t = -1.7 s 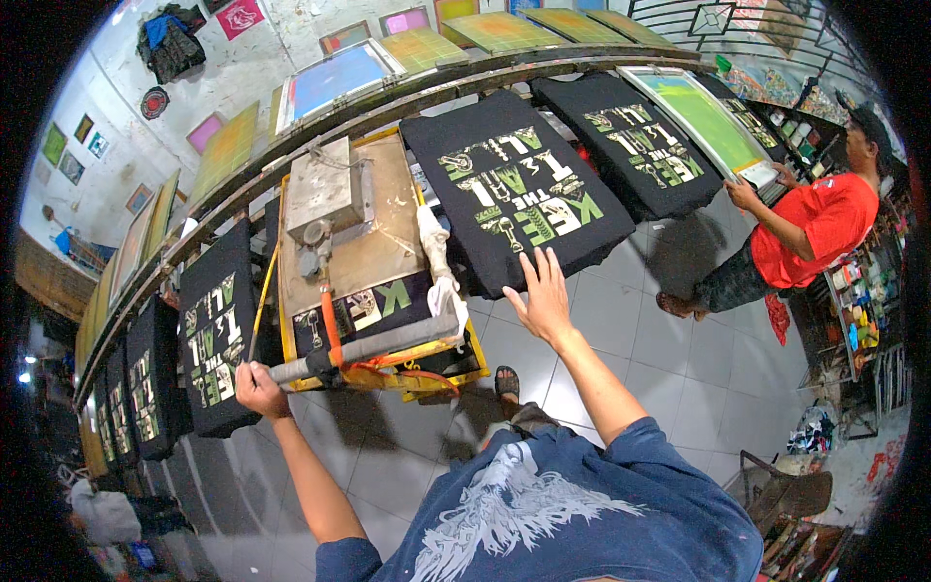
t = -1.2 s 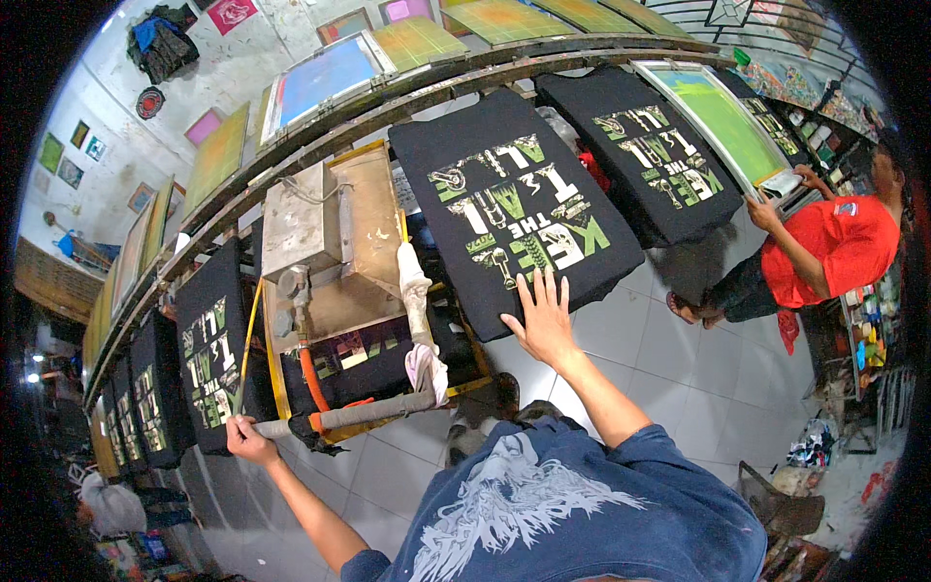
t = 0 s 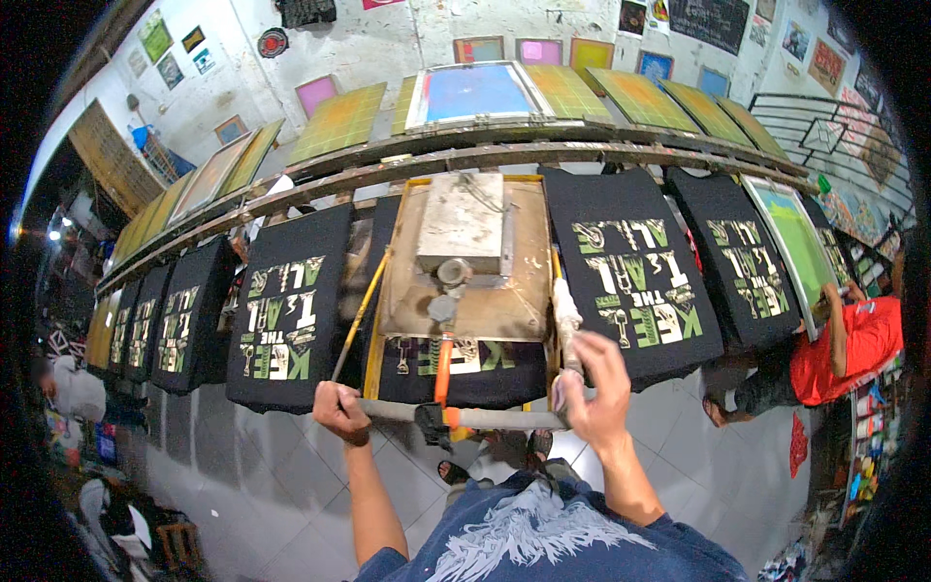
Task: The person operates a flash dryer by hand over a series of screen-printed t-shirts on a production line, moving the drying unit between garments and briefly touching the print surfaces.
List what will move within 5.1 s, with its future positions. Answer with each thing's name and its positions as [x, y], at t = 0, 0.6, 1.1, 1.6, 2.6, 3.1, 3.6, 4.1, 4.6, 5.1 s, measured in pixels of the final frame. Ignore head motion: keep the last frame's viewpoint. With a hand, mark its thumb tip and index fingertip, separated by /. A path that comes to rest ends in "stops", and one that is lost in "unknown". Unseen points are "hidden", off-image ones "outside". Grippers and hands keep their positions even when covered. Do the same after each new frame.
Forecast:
yellow-framed metal flash dryer: [463, 284] [434, 290] [431, 302] [432, 301] [431, 302] [433, 303] [440, 300] stops
left hand: [341, 386]/[348, 396] [370, 389]/[365, 400] [369, 388]/[367, 397] [369, 385]/[366, 396] [369, 385]/[365, 395] [366, 384]/[366, 392] stops
right hand: [563, 371]/[574, 344] [528, 394]/[533, 393] [534, 391]/[543, 410] [533, 388]/[543, 407] [533, 388]/[541, 403] [530, 388]/[537, 402] [525, 387]/[531, 399] [522, 385]/[528, 398] [519, 384]/[529, 398] [510, 380]/[524, 396]

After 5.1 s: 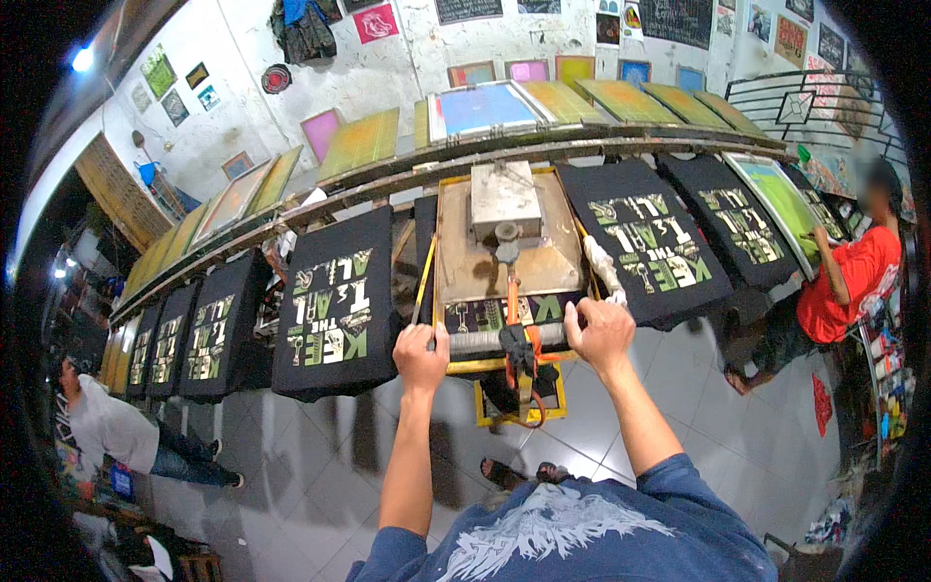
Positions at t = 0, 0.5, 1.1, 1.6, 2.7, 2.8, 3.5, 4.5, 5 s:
yellow-framed metal flash dryer: [506, 250] [463, 285] [451, 266] [436, 266] [420, 274] [420, 273] [422, 274] [435, 285] [461, 321]
left hand: [439, 327]/[434, 343] [424, 402]/[421, 421] [379, 374]/[378, 393] [402, 380]/[401, 394] [420, 385]/[424, 375] [420, 385]/[425, 375] [417, 384]/[423, 377] [408, 359]/[399, 377] [369, 361]/[361, 371]
right hand: [569, 306]/[582, 320] [552, 332]/[567, 338] [510, 313]/[524, 318] [535, 313]/[543, 317] [558, 305]/[559, 308] [559, 304]/[559, 308] [550, 302]/[555, 304] [537, 311]/[553, 323] [494, 426]/[512, 442]

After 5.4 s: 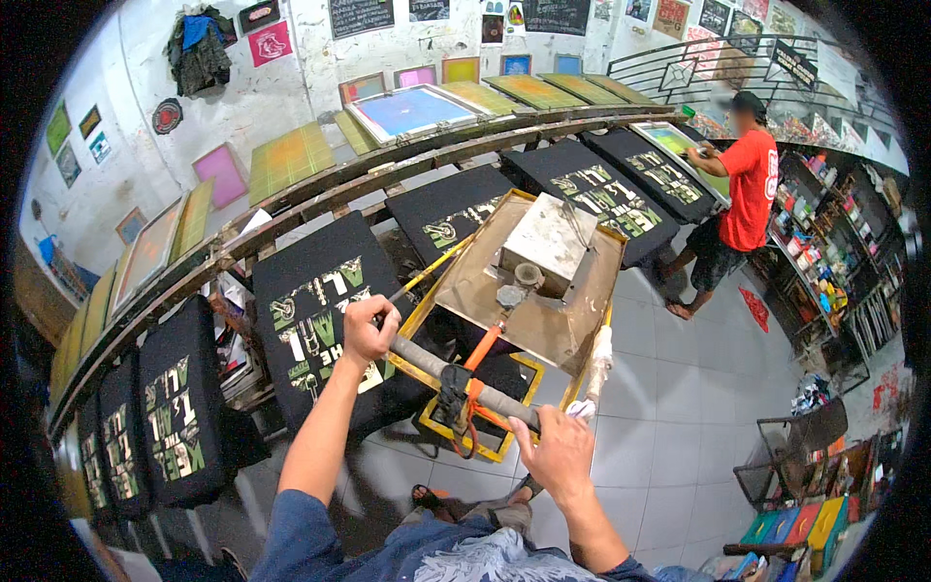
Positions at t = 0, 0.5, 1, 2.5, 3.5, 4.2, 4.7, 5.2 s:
yellow-framed metal flash dryer: [521, 291] [492, 282] [502, 281] [496, 288] [498, 289] [497, 288] [481, 294] [414, 335]
left hand: [394, 311]/[390, 318] [368, 293]/[371, 297] [374, 303]/[365, 317] [374, 302]/[368, 314] [374, 301]/[370, 313] [374, 301]/[370, 313] [379, 315]/[370, 328] [337, 456]/[333, 477]
right hand: [514, 421]/[539, 422] [467, 416]/[504, 414] [463, 415]/[495, 414] [468, 410]/[501, 404] [469, 408]/[501, 402] [468, 409]/[502, 400] [469, 414]/[513, 410] [501, 447]/[518, 449]

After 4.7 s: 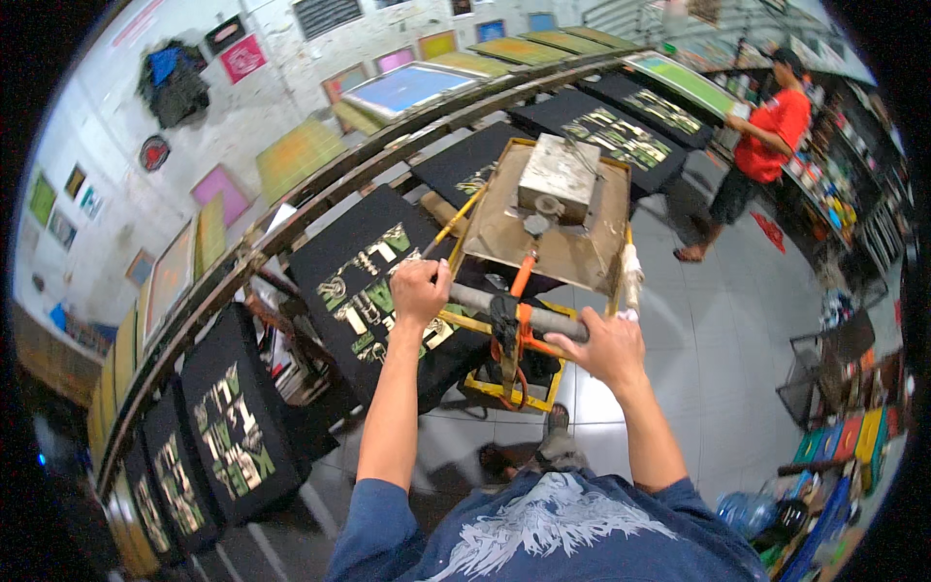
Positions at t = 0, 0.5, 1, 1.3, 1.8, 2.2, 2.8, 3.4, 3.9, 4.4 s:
yellow-framed metal flash dryer: [541, 226] [487, 273] [394, 302] [389, 291] [403, 298] [412, 276] [420, 260] [430, 250] stops
left hand: [445, 264]/[437, 280] [430, 409]/[429, 433] [389, 437]/[401, 459] [391, 438]/[400, 458] [437, 418]/[444, 441] [470, 352]/[472, 378] [439, 360]/[447, 378] [416, 375]/[427, 393] [415, 373]/[425, 393] [410, 374]/[419, 394]
right hand: [551, 340]/[589, 330] [586, 366]/[602, 364] [502, 313]/[522, 313] [506, 316]/[528, 316] [562, 297]/[578, 298] [566, 237]/[580, 242] [545, 235]/[545, 227] [573, 245]/[567, 210] [561, 267]/[564, 239] [536, 250]/[540, 225]

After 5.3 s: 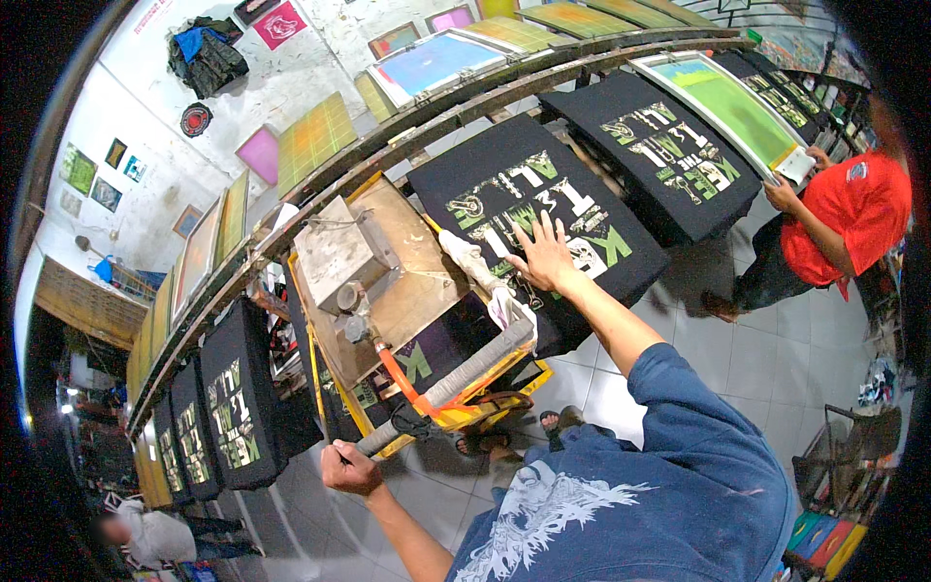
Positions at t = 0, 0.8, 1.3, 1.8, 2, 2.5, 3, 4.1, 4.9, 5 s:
yellow-framed metal flash dryer: [378, 298] [368, 301] [349, 338] [321, 400] [305, 394] [287, 397] [291, 407] [270, 415] stops
left hand: [334, 440]/[345, 452] [344, 439]/[353, 455] [395, 447]/[393, 462] [398, 511]/[403, 526] [352, 505]/[365, 523] [310, 499]/[319, 515] [313, 508]/[315, 523] [280, 487]/[284, 500] stops
right hand: [508, 257]/[516, 223] [472, 378]/[471, 340] [500, 330]/[517, 335] [451, 373]/[451, 374] [415, 374]/[425, 375] [381, 406]/[396, 407] [408, 436]/[412, 437] [310, 427]/[294, 419] [298, 410]/[291, 408] [297, 410]/[290, 408]

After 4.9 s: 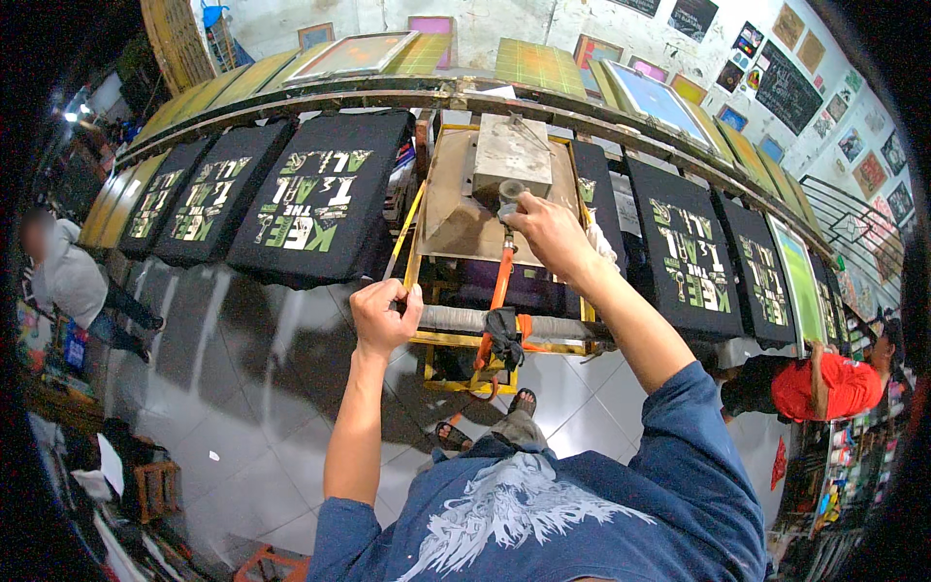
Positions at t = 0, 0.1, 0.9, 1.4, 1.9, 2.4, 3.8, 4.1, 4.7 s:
yellow-framed metal flash dryer: [502, 211] [508, 210] [509, 210] [512, 208] [526, 213] [577, 254] [501, 235] [499, 233] [480, 216]
left hand: [416, 285]/[401, 303] [417, 284]/[402, 302] [414, 282]/[401, 301] [413, 283]/[398, 301] [429, 287]/[410, 309] [478, 331]/[458, 351] [398, 215]/[385, 224] [397, 199]/[386, 206] [381, 170]/[370, 182]
right hand: [527, 228]/[512, 221] [529, 227]/[512, 220] [531, 225]/[514, 220] [543, 235]/[527, 211] [579, 316]/[603, 314] [632, 359]/[644, 378] [476, 368]/[472, 397] [432, 344]/[437, 373] [360, 309]/[387, 325]

